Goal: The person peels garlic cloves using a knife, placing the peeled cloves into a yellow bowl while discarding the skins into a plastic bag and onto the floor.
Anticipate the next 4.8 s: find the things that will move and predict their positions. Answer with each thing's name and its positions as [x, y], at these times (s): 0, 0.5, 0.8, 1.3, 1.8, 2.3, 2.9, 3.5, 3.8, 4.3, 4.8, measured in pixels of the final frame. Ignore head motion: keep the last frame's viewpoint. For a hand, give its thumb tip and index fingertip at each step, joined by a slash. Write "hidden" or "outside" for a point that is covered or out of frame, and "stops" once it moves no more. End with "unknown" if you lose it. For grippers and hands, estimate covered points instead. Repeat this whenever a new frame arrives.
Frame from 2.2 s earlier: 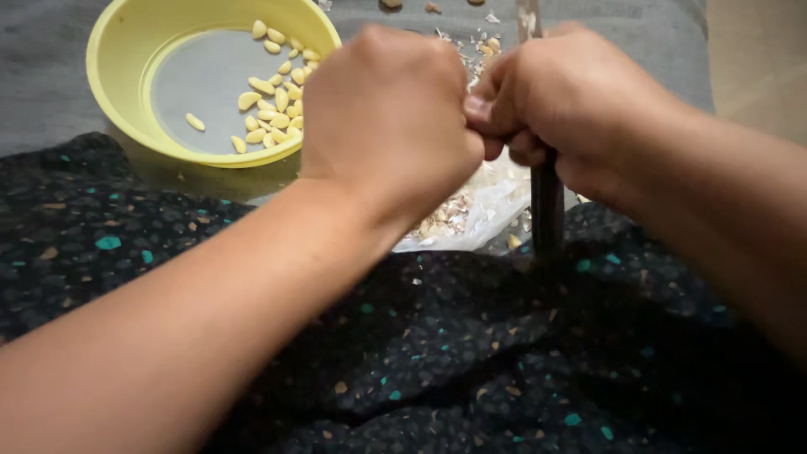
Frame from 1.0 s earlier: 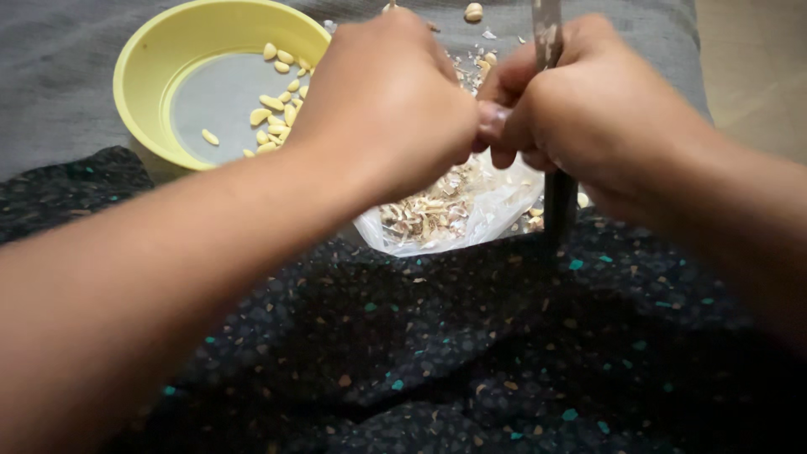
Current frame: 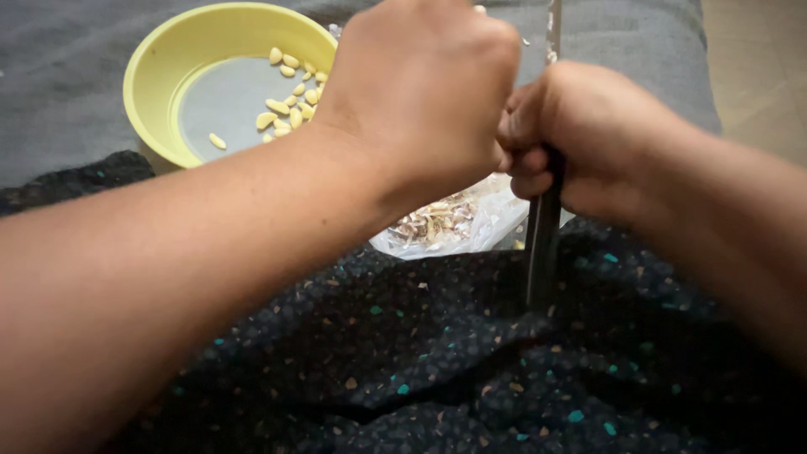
black-handled knife: [550, 151] [545, 88] [552, 138] [564, 149] [554, 153] [554, 156] [546, 121] [551, 116] [555, 116] [535, 127] [529, 113]
pale garlic clove: hidden [457, 108] [502, 64] [522, 61] [503, 81] [464, 84] [449, 108] [447, 106] [436, 97] [435, 94] [430, 82]
left hand: [487, 133]/[473, 94] [431, 97]/[450, 120] [470, 65]/[482, 73] [446, 63]/[425, 98] [411, 92]/[443, 75] [470, 102]/[475, 89] [456, 121]/[455, 106] [451, 115]/[455, 100] [432, 107]/[432, 84] [428, 96]/[432, 85] [411, 90]/[426, 64]
right hand: [510, 132]/[525, 122] [471, 105]/[462, 116] [509, 73]/[496, 76] [542, 49]/[509, 79] [513, 68]/[491, 100] [507, 60]/[487, 112] [473, 104]/[472, 120] [489, 100]/[488, 123] [483, 134]/[511, 87] [517, 58]/[501, 80] [493, 131]/[500, 74]

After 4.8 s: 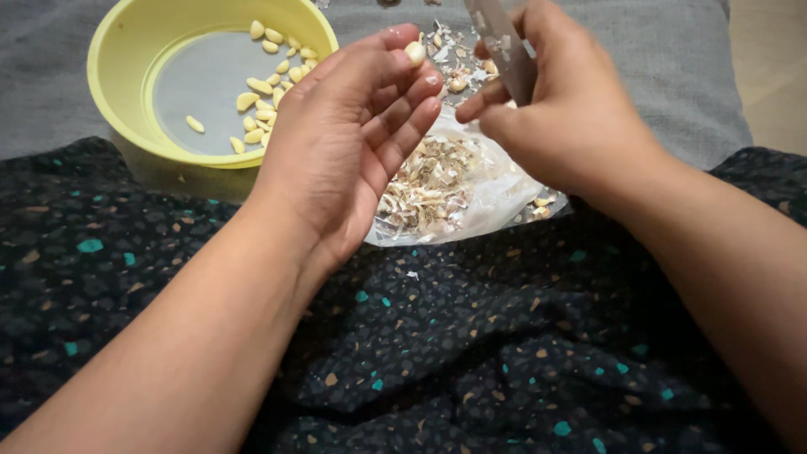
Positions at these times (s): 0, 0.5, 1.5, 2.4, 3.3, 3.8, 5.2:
black-handled knife: [522, 86] [504, 71] [513, 81] [511, 84] [534, 33] [531, 53] [621, 157]
pale garlic clove: [415, 53] [433, 55] [435, 59] [440, 56] [413, 21] [428, 34] hidden
left hand: [394, 61]/[411, 35] [433, 62]/[444, 32] [433, 69]/[447, 62] [439, 65]/[452, 63] [394, 15]/[409, 37] [407, 19]/[418, 18] [233, 21]/[242, 46]
right hand: [485, 106]/[491, 45] [456, 69]/[514, 91] [445, 75]/[524, 99] [454, 79]/[519, 109] [484, 32]/[500, 85] [499, 63]/[504, 43] [544, 1]/[550, 53]

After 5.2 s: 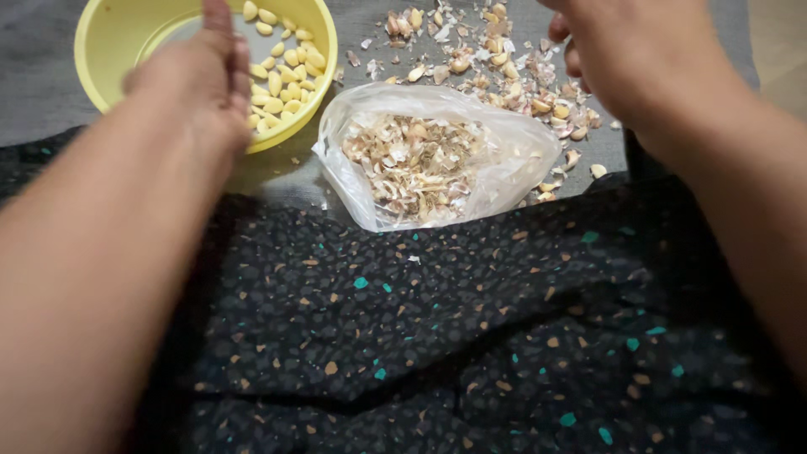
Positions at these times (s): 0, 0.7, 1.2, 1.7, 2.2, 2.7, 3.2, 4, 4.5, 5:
black-handled knife: [634, 145] [646, 99] [594, 150] [618, 122] [595, 122] [604, 173] [616, 110] [553, 157] [536, 187] [573, 120]
plastic bag of garlic skins: [431, 155] [431, 155] [419, 128] [400, 110] [390, 104] [385, 113] [394, 113] [373, 113] stops
bunch of unpeeled garlic cloves: [550, 184] [550, 184] [534, 177] [502, 135] [500, 95] [521, 93] [520, 92] [520, 88] [520, 88] [506, 85]
left hand: outside/[234, 26] [451, 160]/[474, 136] [480, 167]/[499, 151] [364, 102]/[367, 96] [384, 113]/[387, 107] [395, 140]/[403, 138] [392, 143]/[397, 143] [331, 137]/[344, 121] [336, 140]/[344, 127] [331, 135]/[344, 124]
right hand: outside/[561, 33] [612, 145]/[613, 126] [618, 190]/[547, 195] [593, 161]/[533, 151] [548, 128]/[495, 103] [604, 207]/[548, 222] [596, 141]/[538, 125] [546, 207]/[476, 191] [532, 231]/[477, 236] [547, 168]/[478, 133]

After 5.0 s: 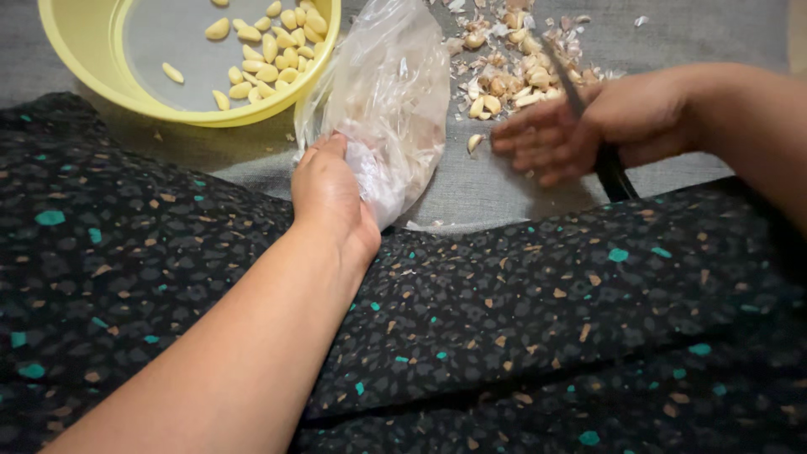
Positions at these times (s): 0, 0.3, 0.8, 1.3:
black-handled knife: [588, 124] [601, 109] [564, 114] [677, 158]
bunch of unpeeled garlic cloves: [520, 86] [514, 87] [512, 88] [541, 88]
right hand: [558, 173]/[488, 133] [558, 150]/[512, 129] [539, 158]/[488, 91] [667, 180]/[607, 197]

